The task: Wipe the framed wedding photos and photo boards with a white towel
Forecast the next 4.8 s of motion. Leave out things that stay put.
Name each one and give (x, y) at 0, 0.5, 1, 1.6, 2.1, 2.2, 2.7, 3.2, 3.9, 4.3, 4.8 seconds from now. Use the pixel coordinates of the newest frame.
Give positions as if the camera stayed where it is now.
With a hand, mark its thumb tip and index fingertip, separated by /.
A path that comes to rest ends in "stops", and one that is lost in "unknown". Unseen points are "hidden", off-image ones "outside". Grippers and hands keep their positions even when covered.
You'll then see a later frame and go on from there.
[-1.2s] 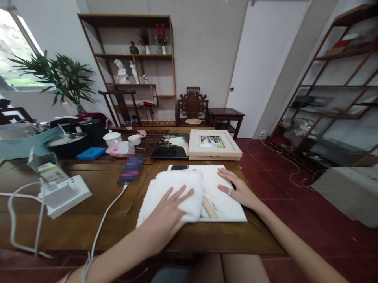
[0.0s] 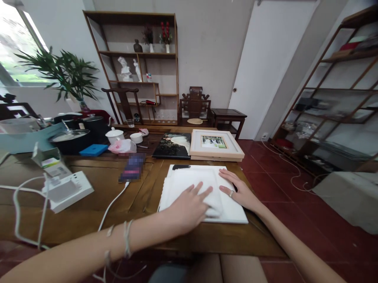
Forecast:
white towel: (190, 194) (193, 202) (195, 191) (203, 225) (192, 171) (194, 172) (209, 199) (214, 182) (201, 172) (206, 220) (191, 171)
left hand: (206, 215)/(207, 210) (212, 229)/(211, 223) (211, 212)/(213, 207) (226, 257)/(221, 250) (209, 182)/(209, 178) (211, 185)/(210, 181) (224, 228)/(221, 222) (230, 202)/(229, 197) (218, 184)/(217, 180) (232, 256)/(229, 241) (206, 181)/(208, 178)
right hand: (220, 187)/(217, 174) (221, 187)/(217, 174) (224, 182)/(217, 174) (225, 181)/(217, 175) (225, 181)/(218, 173) (225, 181)/(218, 173) (226, 182)/(218, 173) (238, 171)/(227, 166) (237, 174)/(228, 166) (227, 180)/(224, 166) (222, 185)/(218, 173)

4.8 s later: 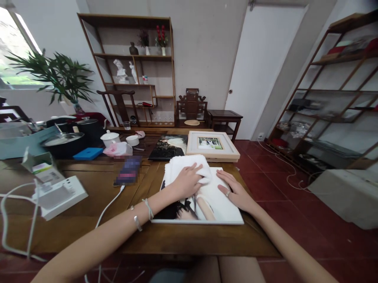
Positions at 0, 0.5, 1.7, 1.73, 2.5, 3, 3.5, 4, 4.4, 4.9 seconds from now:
white towel: (188, 173) (192, 222) (169, 183) (169, 181) (169, 197) (174, 199) (183, 184) (189, 213) (189, 192) (202, 205)
left hand: (202, 183)/(204, 179) (213, 251)/(211, 248) (175, 199)/(185, 198) (176, 196)/(184, 194) (166, 219)/(181, 220) (185, 227)/(188, 223) (195, 202)/(201, 198) (210, 240)/(205, 232) (209, 213)/(205, 208) (223, 229)/(219, 223)

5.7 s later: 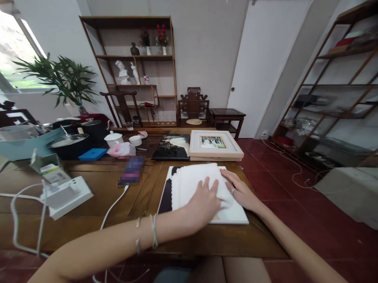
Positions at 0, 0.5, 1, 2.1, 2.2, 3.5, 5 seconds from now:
white towel: (200, 186) (203, 184) (215, 201) (200, 182) (204, 198) (202, 202) (177, 171)
left hand: (223, 208)/(217, 201) (226, 205)/(218, 199) (236, 224)/(234, 214) (216, 198)/(219, 193) (222, 217)/(223, 207) (216, 227)/(218, 220) (191, 180)/(188, 184)
right hand: (225, 182)/(219, 172) (229, 177)/(223, 169) (240, 173)/(229, 164) (227, 182)/(223, 168) (226, 182)/(221, 170) (226, 181)/(218, 173) (225, 181)/(219, 173)

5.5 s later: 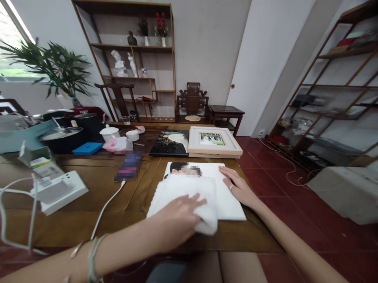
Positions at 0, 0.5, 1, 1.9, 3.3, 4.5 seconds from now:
white towel: (184, 203) (174, 176) (176, 208) (165, 209) (176, 167) (175, 176)
left hand: (196, 225)/(197, 223) (185, 190)/(191, 188) (182, 227)/(188, 229) (169, 238)/(175, 237) (179, 178)/(187, 179) (180, 192)/(187, 192)

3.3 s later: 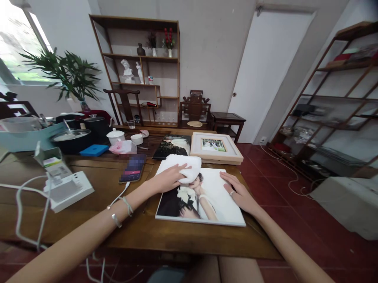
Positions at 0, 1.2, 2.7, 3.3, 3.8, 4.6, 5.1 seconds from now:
white towel: (179, 171) (177, 179) (196, 185) (205, 219) (208, 173) (199, 195) (202, 190)
left hand: (181, 182)/(188, 182) (182, 195)/(189, 195) (208, 204)/(212, 199) (223, 241)/(222, 236) (222, 186)/(222, 183) (211, 215)/(213, 212) (216, 211)/(216, 207)
right hand: (224, 184)/(218, 176) (224, 184)/(218, 175) (225, 185)/(219, 175) (227, 186)/(218, 175) (239, 174)/(230, 169) (226, 181)/(220, 175) (225, 184)/(218, 175)

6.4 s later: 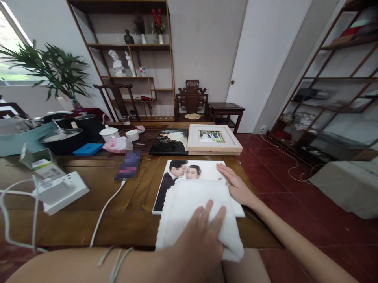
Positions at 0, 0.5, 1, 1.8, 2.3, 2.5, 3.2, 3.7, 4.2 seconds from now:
white towel: (198, 217) (173, 166) (174, 193) (174, 213) (169, 170) (167, 196) (176, 167) (191, 205) (190, 181)
left hand: (219, 241)/(216, 237) (186, 183)/(191, 180) (186, 219)/(190, 214) (185, 241)/(187, 240) (176, 184)/(182, 183) (175, 220)/(180, 217) (185, 180)/(193, 178) (201, 229)/(207, 226) (205, 206)/(207, 203)

